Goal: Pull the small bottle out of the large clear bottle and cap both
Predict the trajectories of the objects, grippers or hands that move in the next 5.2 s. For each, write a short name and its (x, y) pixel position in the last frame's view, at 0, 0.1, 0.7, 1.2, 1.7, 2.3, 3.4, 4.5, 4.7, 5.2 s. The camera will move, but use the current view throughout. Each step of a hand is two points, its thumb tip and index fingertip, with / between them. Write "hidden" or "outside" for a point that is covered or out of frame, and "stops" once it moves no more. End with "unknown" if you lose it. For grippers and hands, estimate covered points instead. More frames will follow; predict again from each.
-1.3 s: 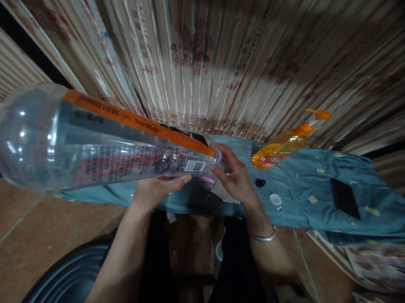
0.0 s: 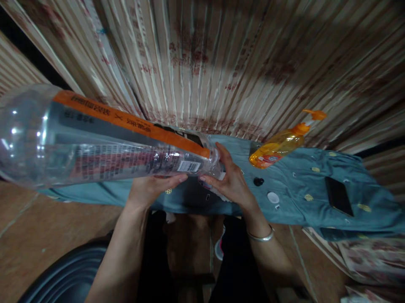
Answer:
large clear bottle with orange label: (103, 141) (104, 141) (107, 139) (109, 142) (107, 139) (107, 136) (105, 139) (108, 144) (110, 147) (114, 148)
right hand: (199, 178)/(214, 142) (199, 180)/(213, 146) (200, 178)/(212, 152) (201, 177)/(212, 156) (201, 178)/(212, 158) (201, 179)/(211, 160) (200, 179)/(209, 158) stops

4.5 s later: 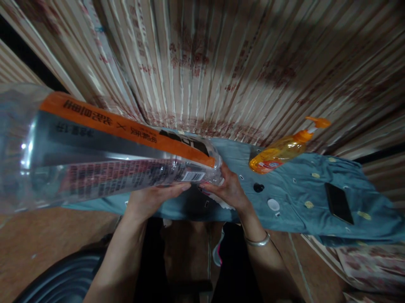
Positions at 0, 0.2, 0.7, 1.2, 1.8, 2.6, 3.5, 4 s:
large clear bottle with orange label: (103, 153) (105, 156) (110, 156) (112, 157) (116, 161) (110, 157) (113, 159) (114, 158)
left hand: (189, 184)/(182, 181) (189, 183)/(184, 183) (185, 186)/(175, 182) (188, 184)/(183, 184) (164, 188)/(171, 181) (187, 178)/(186, 186) (179, 179)/(185, 180) (185, 185)/(189, 184)

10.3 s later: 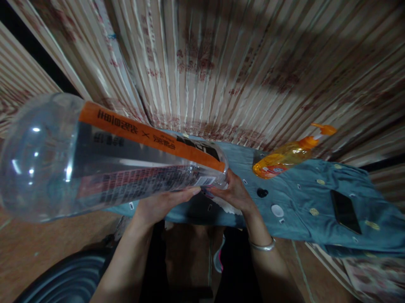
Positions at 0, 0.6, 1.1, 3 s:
right hand: (207, 188)/(212, 170) (207, 188)/(211, 170) (205, 192)/(214, 162) (207, 190)/(209, 168)

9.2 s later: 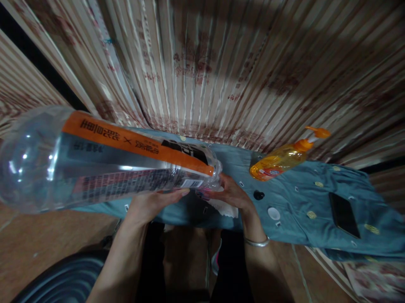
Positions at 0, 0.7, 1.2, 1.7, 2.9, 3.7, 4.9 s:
large clear bottle with orange label: (111, 162) (110, 162) (109, 164) (107, 162) (107, 151) (108, 146) (108, 145)
left hand: (186, 191)/(177, 188) (186, 190)/(178, 188) (186, 191)/(177, 189) (185, 189)/(176, 187) (185, 187)/(173, 181) (186, 188)/(175, 177) (186, 188)/(175, 181)

